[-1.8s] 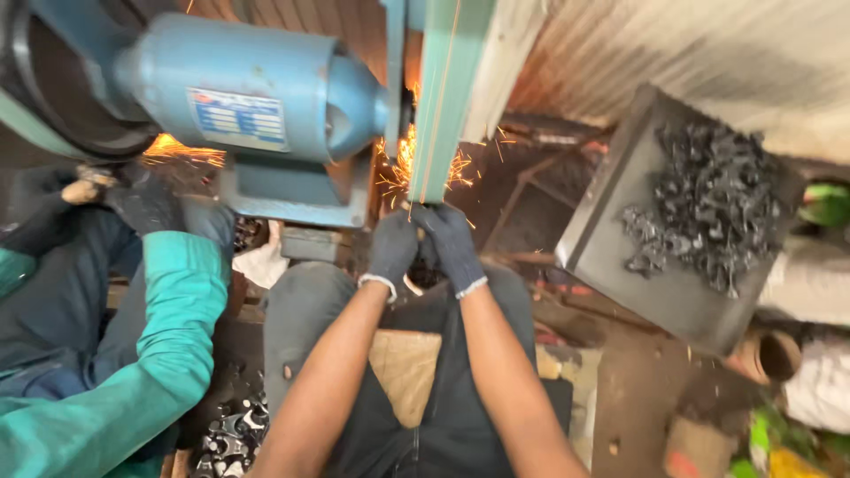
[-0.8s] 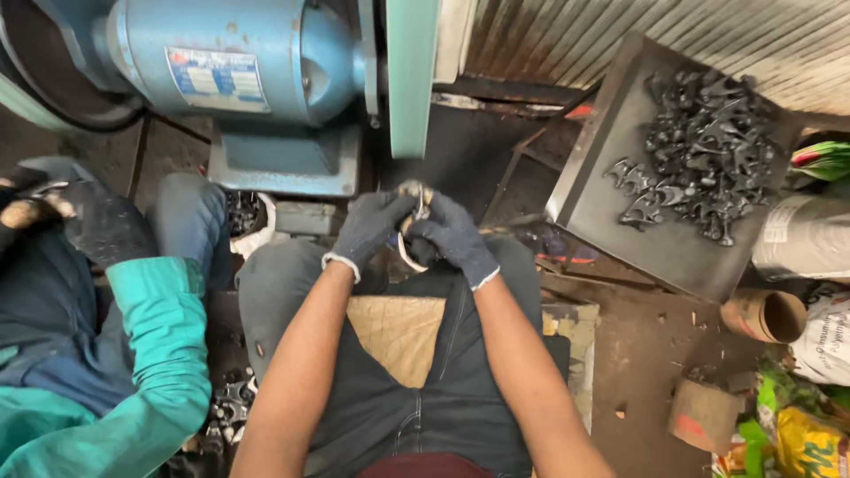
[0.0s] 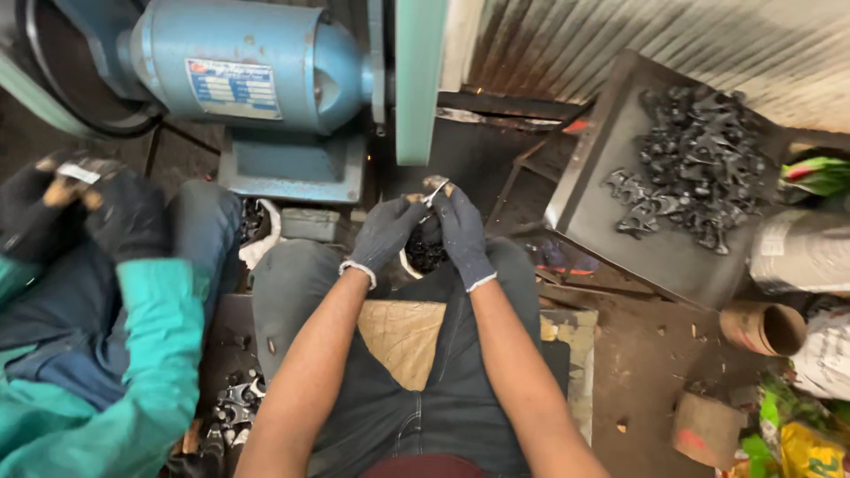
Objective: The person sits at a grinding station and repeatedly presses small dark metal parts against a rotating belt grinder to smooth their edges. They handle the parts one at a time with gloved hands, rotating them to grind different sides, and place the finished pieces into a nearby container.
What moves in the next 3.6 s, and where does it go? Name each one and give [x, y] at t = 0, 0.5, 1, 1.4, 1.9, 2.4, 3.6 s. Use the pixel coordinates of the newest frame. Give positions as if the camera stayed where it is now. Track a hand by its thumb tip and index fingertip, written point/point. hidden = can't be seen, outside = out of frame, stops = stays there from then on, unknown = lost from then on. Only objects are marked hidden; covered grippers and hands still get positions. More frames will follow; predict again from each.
left hand: [421, 202]/[415, 211] [417, 205]/[414, 222] [412, 203]/[413, 219] [416, 201]/[417, 213] [419, 193]/[422, 203] [432, 209]/[438, 204] [480, 301]/[485, 272]
right hand: [439, 196]/[432, 181] [429, 205]/[436, 181] [420, 210]/[436, 196] [430, 204]/[429, 194] [436, 185]/[430, 183] [449, 161]/[444, 165] [621, 218]/[631, 218]

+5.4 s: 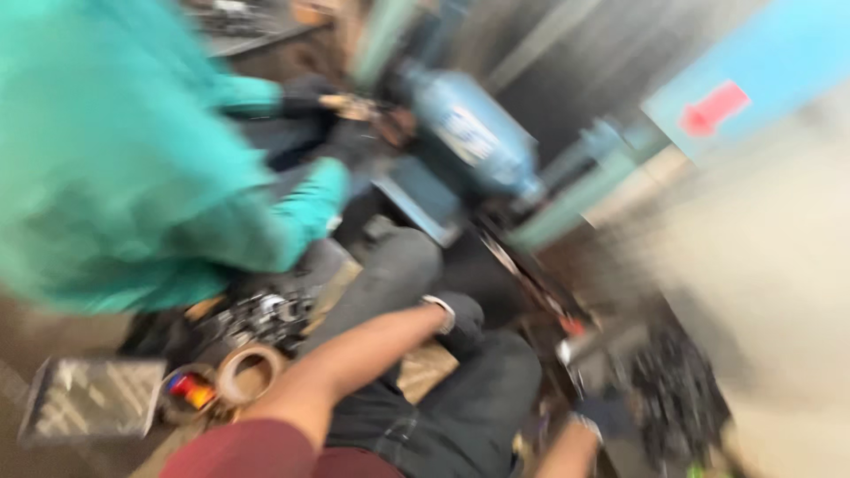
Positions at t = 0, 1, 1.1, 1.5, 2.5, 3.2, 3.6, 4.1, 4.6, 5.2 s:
dark forked metal part: hidden [501, 325] [506, 319] [487, 277] [494, 274] [500, 291] [490, 273] stops
left hand: [482, 340]/[478, 337] [495, 326]/[506, 310] [493, 320]/[502, 302] [485, 272]/[467, 273] [494, 270]/[477, 274] [504, 285]/[492, 283] [493, 271]/[483, 281] [500, 281]/[489, 283] [491, 275]/[480, 275] [491, 280]/[476, 282]
right hand: [605, 367]/[617, 363] [498, 330]/[494, 325] [503, 327]/[499, 319] [488, 280]/[484, 278] [494, 283]/[491, 278] [496, 299]/[495, 299] [496, 283]/[490, 286] [499, 291]/[494, 291] [497, 293]/[491, 290] [504, 288]/[498, 287]

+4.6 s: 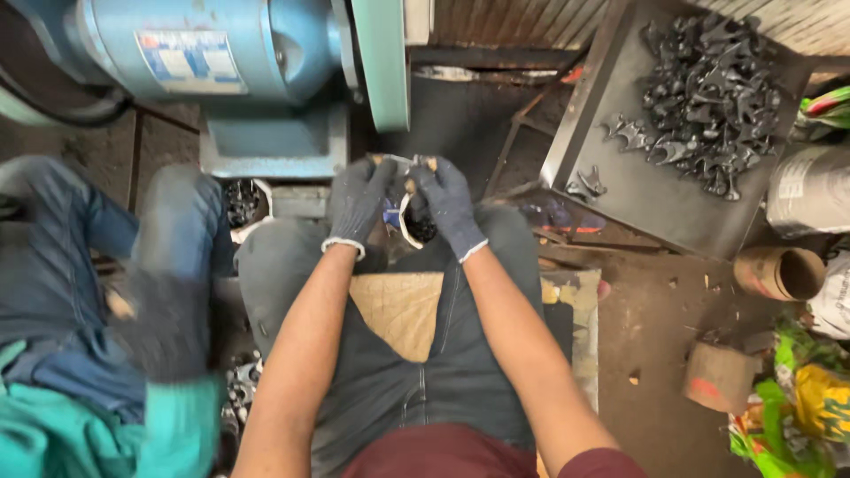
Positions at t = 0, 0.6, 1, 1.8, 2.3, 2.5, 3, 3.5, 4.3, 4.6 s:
dark forked metal part: [402, 162] [406, 150] [425, 150] [417, 179] [401, 153] [401, 146] [403, 149] [414, 173] [429, 156] [429, 126]
left hand: [391, 163]/[386, 166] [402, 159]/[394, 169] [418, 152]/[417, 162] [409, 174]/[416, 186] [391, 157]/[396, 168] [398, 155]/[400, 160] [391, 153]/[387, 160] [401, 171]/[403, 185] [410, 167]/[407, 178] [419, 158]/[427, 156]
right hand: [419, 167]/[413, 166] [423, 152]/[419, 153] [438, 142]/[436, 142] [411, 201]/[406, 163] [396, 160]/[390, 157] [403, 159]/[395, 147] [396, 163]/[393, 149] [405, 191]/[397, 165] [426, 163]/[427, 142] [428, 126]/[429, 114]

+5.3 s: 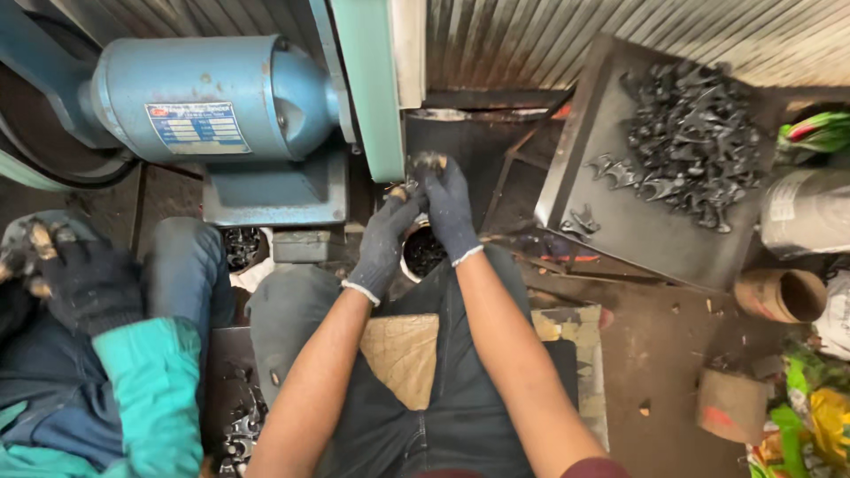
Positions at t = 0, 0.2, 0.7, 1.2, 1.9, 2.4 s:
dark forked metal part: [584, 219] [584, 219] [595, 219] [431, 234] [436, 229] [425, 220]
left hand: [413, 207]/[423, 199] [411, 204]/[422, 195] [439, 255]/[424, 255] [437, 266]/[432, 250] [419, 252]/[406, 241] [412, 235]/[402, 215]
right hand: [424, 169]/[420, 160] [423, 169]/[421, 160] [582, 225]/[607, 210] [421, 241]/[438, 207] [425, 235]/[429, 219] [428, 228]/[421, 227]

